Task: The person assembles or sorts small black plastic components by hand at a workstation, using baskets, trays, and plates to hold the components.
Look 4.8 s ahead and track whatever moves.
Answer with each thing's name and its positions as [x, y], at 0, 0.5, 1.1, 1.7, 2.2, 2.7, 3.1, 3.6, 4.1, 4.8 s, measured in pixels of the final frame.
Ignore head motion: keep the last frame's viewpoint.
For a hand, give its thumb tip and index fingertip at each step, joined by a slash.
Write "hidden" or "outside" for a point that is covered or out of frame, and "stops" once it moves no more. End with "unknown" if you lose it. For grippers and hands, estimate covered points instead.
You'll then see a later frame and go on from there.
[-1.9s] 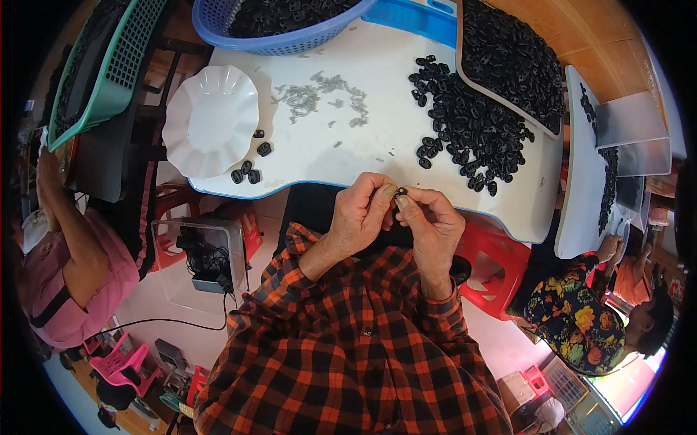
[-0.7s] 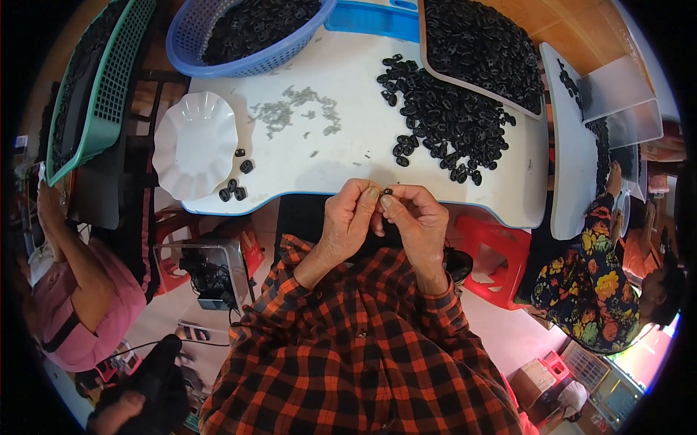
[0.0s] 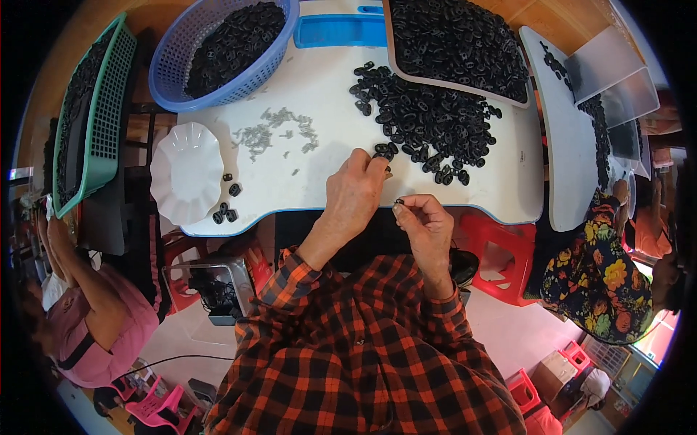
black oval plastic housing: [387, 170] [381, 178] [374, 195] [372, 198] stops
left hand: [384, 175]/[384, 164] [382, 184]/[378, 176] [375, 205]/[379, 183] [372, 208]/[376, 187] [368, 209]/[378, 189] [374, 213]/[379, 192] [372, 207]/[378, 193] [375, 208]/[379, 187] stops

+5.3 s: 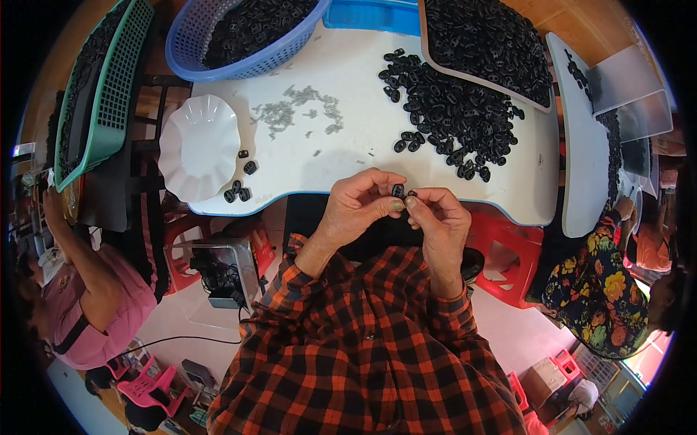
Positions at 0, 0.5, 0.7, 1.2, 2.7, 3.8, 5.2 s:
black oval plastic housing: [397, 190] [397, 190] [398, 192] [400, 193] [390, 201] [388, 203] [379, 204]
left hand: [397, 202]/[403, 181] [396, 201]/[402, 181] [397, 202]/[402, 183] [396, 203]/[402, 184] [385, 212]/[394, 192] [384, 214]/[393, 194] [375, 218]/[383, 197]
right hand: [413, 200]/[415, 193] [413, 200]/[413, 194] [412, 201]/[413, 194] [411, 201]/[413, 197] [402, 206]/[401, 204] [398, 209]/[400, 207] [389, 208]/[388, 206]

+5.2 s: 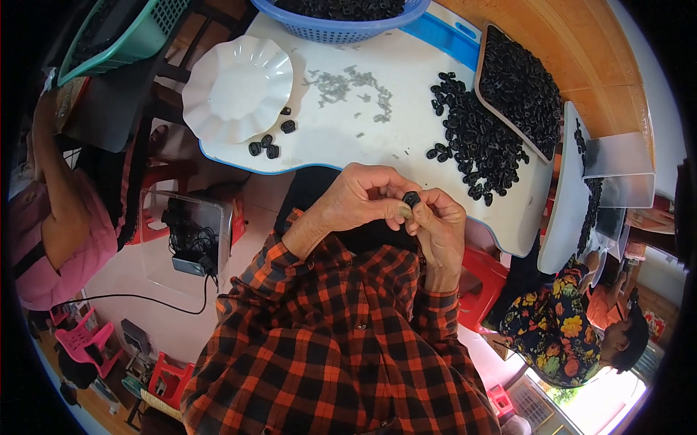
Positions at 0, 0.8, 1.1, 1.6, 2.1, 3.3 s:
black oval plastic housing: [411, 199] [370, 76] hidden hidden hidden hidden
left hand: [406, 210]/[416, 193] [374, 86]/[373, 70] [343, 40]/[335, 28] [370, 196]/[368, 187] [368, 201]/[365, 191] [361, 197]/[360, 190]
right hand: [418, 205]/[415, 203] [389, 217]/[390, 218] [371, 274]/[370, 271] outside outside [465, 176]/[466, 146]

